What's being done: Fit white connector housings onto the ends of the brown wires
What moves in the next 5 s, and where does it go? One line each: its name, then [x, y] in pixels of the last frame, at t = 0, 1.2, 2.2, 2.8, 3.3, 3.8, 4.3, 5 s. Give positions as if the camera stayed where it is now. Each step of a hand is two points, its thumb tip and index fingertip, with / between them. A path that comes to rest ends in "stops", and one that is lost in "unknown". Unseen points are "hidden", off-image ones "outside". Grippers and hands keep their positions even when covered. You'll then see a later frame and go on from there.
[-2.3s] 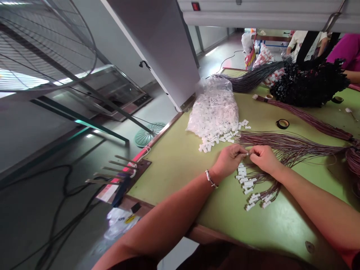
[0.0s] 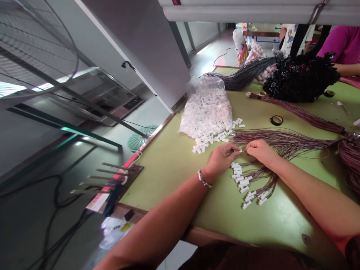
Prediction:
white connector housing: [240, 151] [241, 153] [236, 170] stops
small bunch of brown wires: hidden hidden [240, 149] [244, 145] stops
left hand: [239, 153]/[239, 153] [241, 156]/[242, 157] [236, 154]/[233, 157] [223, 144]/[228, 145] [231, 142]/[230, 141] [229, 142]/[226, 143] [232, 148]/[230, 144] [235, 148]/[236, 141]
right hand: [248, 152]/[248, 156] [247, 154]/[248, 158] [240, 155]/[241, 155] [244, 149]/[245, 150] [246, 146]/[247, 148] [244, 148]/[245, 151] stops

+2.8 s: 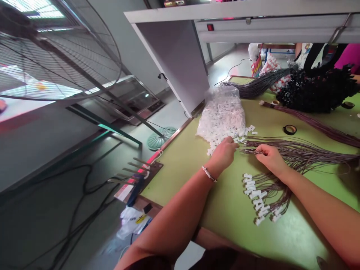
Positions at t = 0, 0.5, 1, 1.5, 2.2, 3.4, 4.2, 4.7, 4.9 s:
white connector housing: hidden [240, 150] [243, 150] [245, 153] [244, 154] [243, 150] [250, 156] [251, 156] [247, 156]
left hand: [236, 149]/[240, 151] [244, 149]/[243, 147] [243, 149]/[239, 149] [245, 154]/[243, 150] [248, 155]/[249, 147] [243, 149]/[241, 148] [250, 158]/[250, 156] stops

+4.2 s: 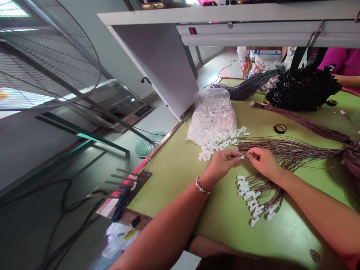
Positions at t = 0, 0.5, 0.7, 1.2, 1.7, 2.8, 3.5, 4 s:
white connector housing: hidden hidden hidden hidden hidden [228, 154] [235, 152] [239, 153]
left hand: [242, 159]/[243, 157] [244, 159]/[243, 157] [244, 159]/[241, 157] [245, 161]/[245, 162] [222, 151]/[224, 153] [229, 154]/[231, 154] [236, 153]/[235, 151] [242, 156]/[240, 150]
right hand: [249, 158]/[247, 158] [249, 160]/[247, 160] [249, 160]/[248, 160] [250, 160]/[248, 161] [247, 158]/[246, 156] [252, 157]/[252, 158] [252, 156]/[253, 157] [253, 156]/[254, 157]

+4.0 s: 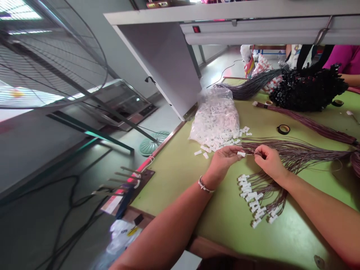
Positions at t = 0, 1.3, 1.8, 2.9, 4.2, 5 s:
white connector housing: [241, 154] [246, 156] [248, 159] [242, 176] stops
white connector housing: hidden hidden hidden [236, 153] [245, 157] [246, 158]
left hand: [244, 157]/[243, 150] [251, 159]/[247, 157] [252, 160]/[248, 159] [238, 155]/[237, 155] [246, 160]/[242, 157] [249, 161]/[247, 157]

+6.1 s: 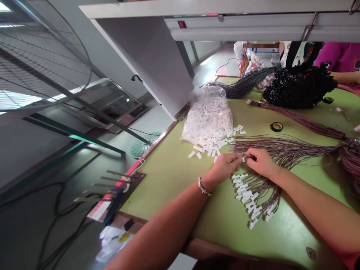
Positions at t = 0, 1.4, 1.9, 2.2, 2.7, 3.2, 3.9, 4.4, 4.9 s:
white connector housing: hidden [217, 158] [235, 159] [235, 155] [236, 155] [241, 159] [241, 161] [253, 186] hidden
left hand: [244, 161]/[241, 168] [216, 161]/[217, 159] [237, 160]/[234, 159] [238, 158]/[236, 155] [239, 157]/[237, 155] [242, 160]/[242, 160] [245, 162]/[244, 162] [249, 185]/[251, 182] [222, 156]/[226, 156]
right hand: [248, 160]/[248, 163] [246, 157]/[246, 160] [245, 157]/[243, 160] [246, 158]/[245, 161] [248, 157]/[247, 160] [247, 161]/[247, 164] [248, 161]/[248, 163] [245, 153]/[245, 155] [246, 156]/[245, 158]

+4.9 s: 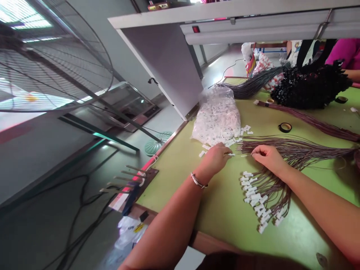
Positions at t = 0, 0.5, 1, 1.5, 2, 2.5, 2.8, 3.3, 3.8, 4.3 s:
white connector housing: [231, 154] [238, 153] [243, 154] [245, 157] [249, 159] hidden hidden hidden hidden hidden
left hand: [230, 155]/[233, 155] [239, 152]/[239, 153] [245, 156]/[245, 155] [244, 158]/[246, 157] [249, 160]/[251, 162] [246, 161]/[246, 164] [242, 156]/[244, 157] [239, 158]/[239, 156] [229, 150]/[230, 150] [231, 152]/[233, 151]
right hand: [253, 156]/[252, 158] [254, 155]/[254, 158] [256, 154]/[257, 157] [253, 158]/[253, 161] [252, 159]/[253, 164] [249, 155]/[249, 153] [248, 161]/[249, 160] [245, 161]/[247, 164] [250, 154]/[251, 155] [252, 155]/[252, 156]

